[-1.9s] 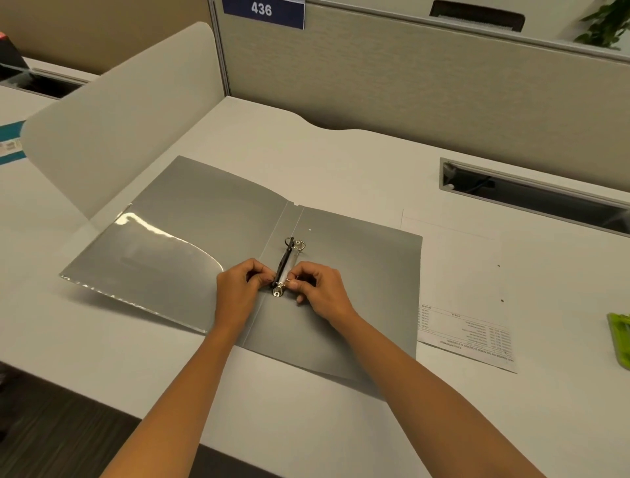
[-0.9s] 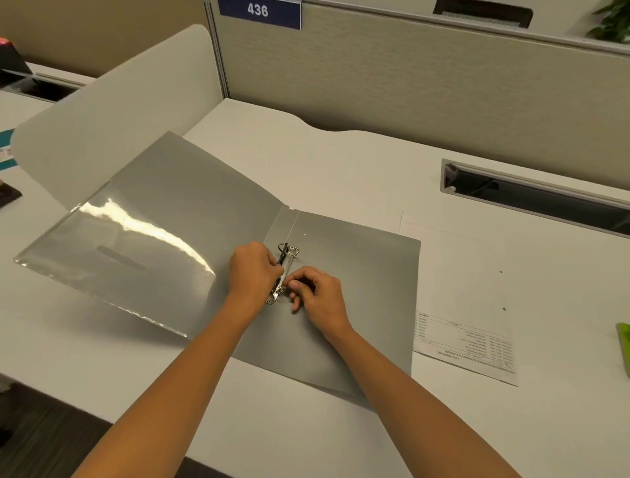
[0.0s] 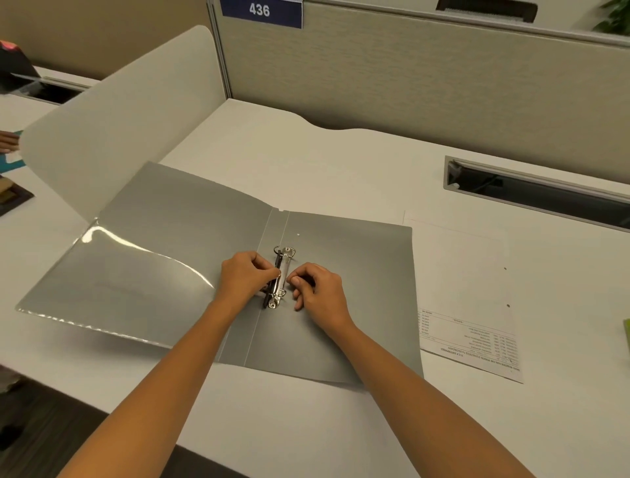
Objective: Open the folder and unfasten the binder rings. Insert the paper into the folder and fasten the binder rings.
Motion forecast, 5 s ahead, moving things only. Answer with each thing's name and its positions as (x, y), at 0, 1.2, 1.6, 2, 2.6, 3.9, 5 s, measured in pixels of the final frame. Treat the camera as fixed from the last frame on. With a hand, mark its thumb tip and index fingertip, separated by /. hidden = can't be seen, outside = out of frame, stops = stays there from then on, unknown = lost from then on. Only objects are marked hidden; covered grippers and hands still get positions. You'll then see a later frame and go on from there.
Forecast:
stack of printed punched paper: (467, 296) (467, 296) (467, 296) (467, 296) (468, 294) (367, 272) (368, 288)
left hand: (275, 273)/(272, 271) (276, 265)/(290, 261) (372, 298)/(373, 278) (396, 331)/(382, 290) (393, 341)/(380, 295) (342, 256)/(354, 243) (331, 273)/(337, 264)
right hand: (297, 276)/(293, 281) (377, 280)/(371, 272) (494, 309)/(494, 290) (479, 333)/(529, 348) (485, 334)/(514, 331) (373, 307)/(372, 307) (418, 272)/(423, 264)

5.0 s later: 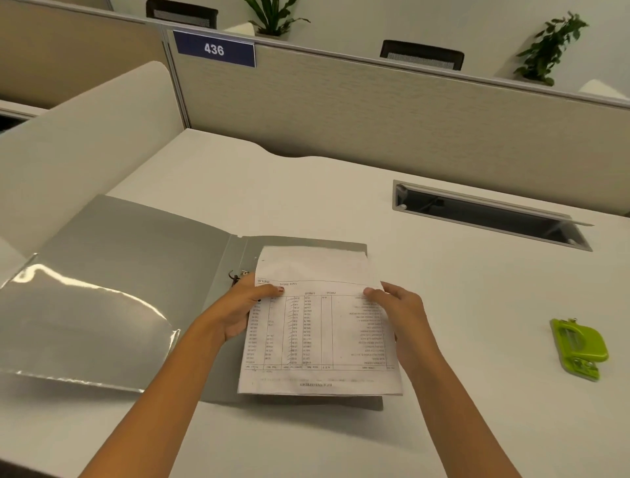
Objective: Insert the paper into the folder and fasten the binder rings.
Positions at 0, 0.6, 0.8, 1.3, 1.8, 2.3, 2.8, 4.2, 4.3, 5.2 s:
stack of printed punched paper: (319, 306) (322, 303) (317, 294) (299, 297) (303, 300) (306, 299) (307, 298) (304, 303) stops
left hand: (285, 294)/(292, 284) (235, 280)/(243, 288) (230, 277)/(235, 275) (240, 269)/(252, 281) (254, 279)/(253, 280) (258, 281)/(255, 281) (257, 283)/(252, 284) (248, 322)/(251, 332) (249, 324)/(253, 331) (251, 330)/(256, 337)
right hand: (366, 288)/(372, 280) (364, 307)/(371, 296) (360, 300)/(368, 288) (348, 291)/(354, 279) (352, 283)/(358, 271) (356, 282)/(357, 268) (356, 281)/(359, 267) (350, 285)/(352, 274) (349, 284)/(351, 273) (349, 284)/(348, 271)

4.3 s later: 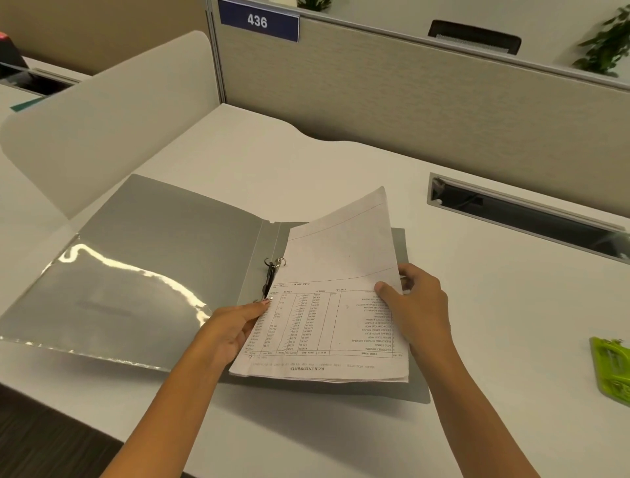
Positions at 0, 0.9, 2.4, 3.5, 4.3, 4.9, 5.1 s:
grey ring binder folder: (252, 293) (252, 293) (251, 302) (275, 294) (326, 289) (327, 286) (328, 285)
stack of printed punched paper: (332, 291) (331, 292) (337, 307) (356, 305) (400, 317) stops
left hand: (273, 306)/(276, 313) (275, 312)/(278, 319) (259, 314)/(257, 310) (281, 299)/(283, 299) (320, 300)/(327, 298) stops
right hand: (380, 277)/(383, 266) (380, 277)/(381, 264) (386, 300)/(401, 282) (312, 327)/(328, 290) (348, 307)/(345, 301) (353, 305)/(346, 303) (353, 307)/(346, 305)

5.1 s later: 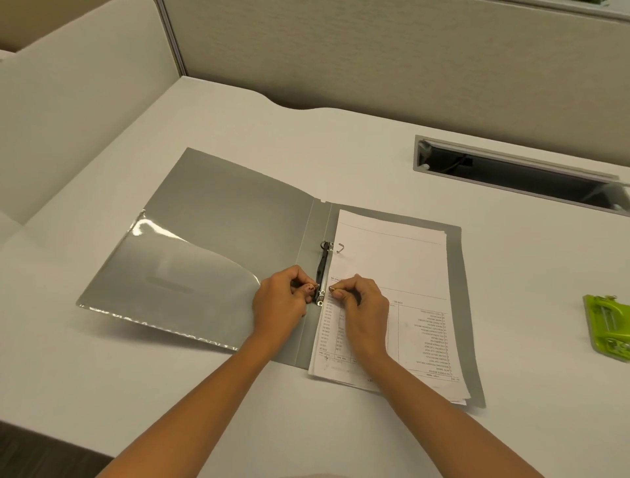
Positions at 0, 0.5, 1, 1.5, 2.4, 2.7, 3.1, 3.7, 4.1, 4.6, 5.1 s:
left hand: (310, 286)/(313, 287) (310, 285)/(314, 285) (312, 286)/(316, 287) (325, 273)/(313, 271) (325, 266)/(323, 276) (334, 268)/(330, 251) (324, 266)/(330, 253) (324, 276)/(322, 235) (322, 275)/(328, 242) stops
right hand: (340, 290)/(333, 289) (339, 289)/(331, 289) (333, 289)/(329, 291) (343, 281)/(338, 282) (343, 282)/(337, 283) (343, 281)/(337, 283) (353, 276)/(349, 270) (333, 266)/(342, 239) (333, 265)/(341, 244) stops

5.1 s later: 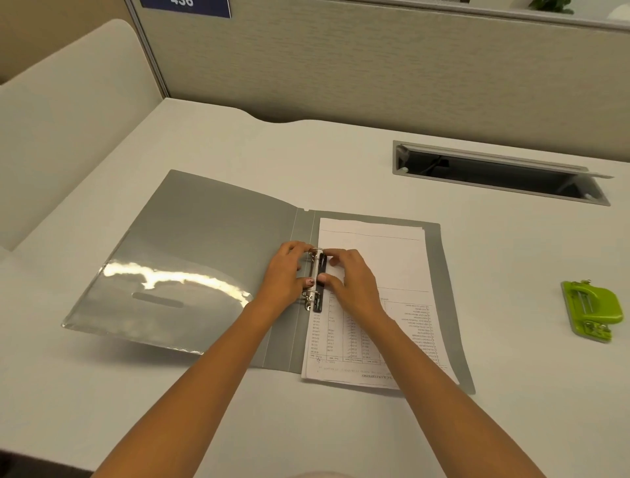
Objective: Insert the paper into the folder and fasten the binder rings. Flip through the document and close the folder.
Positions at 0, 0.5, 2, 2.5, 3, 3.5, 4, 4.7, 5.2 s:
stack of printed punched paper: (375, 295) (375, 295) (375, 295) (375, 295) (370, 295) (384, 309) (391, 301) (366, 303) (338, 298)
left hand: (310, 279)/(313, 246) (310, 279)/(312, 247) (295, 269)/(302, 243) (304, 277)/(320, 265) (311, 280)/(318, 269) (321, 292)/(324, 282) (318, 282)/(325, 277) (296, 206)/(304, 217) (246, 252)/(261, 243)
right hand: (318, 271)/(325, 248) (308, 309)/(328, 245) (323, 288)/(326, 258) (326, 289)/(323, 270) (400, 332)/(435, 325) (426, 362)/(442, 366) (459, 334)/(465, 333) (280, 279)/(280, 273) (412, 324)/(441, 316)

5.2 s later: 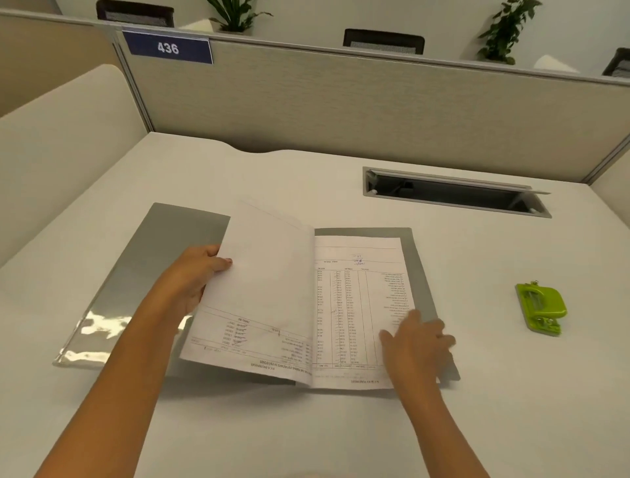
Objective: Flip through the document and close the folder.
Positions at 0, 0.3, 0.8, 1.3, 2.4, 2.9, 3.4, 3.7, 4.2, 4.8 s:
stack of printed punched paper: (314, 304) (312, 304) (310, 303) (311, 302) (310, 304) (308, 304) (307, 299) (263, 294) (256, 294) (254, 296)
left hand: (228, 266)/(242, 257) (223, 271)/(236, 264) (221, 273)/(234, 265) (225, 269)/(228, 247) (226, 261)/(233, 269) (224, 264)/(229, 268) (225, 260)/(231, 261) (224, 257)/(226, 237) (224, 265)/(220, 257) (212, 266)/(212, 257)
right hand: (385, 328)/(411, 320) (393, 339)/(421, 335) (406, 338)/(419, 341) (408, 298)/(411, 301) (379, 310)/(395, 299) (377, 336)/(424, 330) (362, 272)/(371, 264) (260, 268)/(263, 252) (251, 281)/(244, 268) (280, 301)/(298, 266)

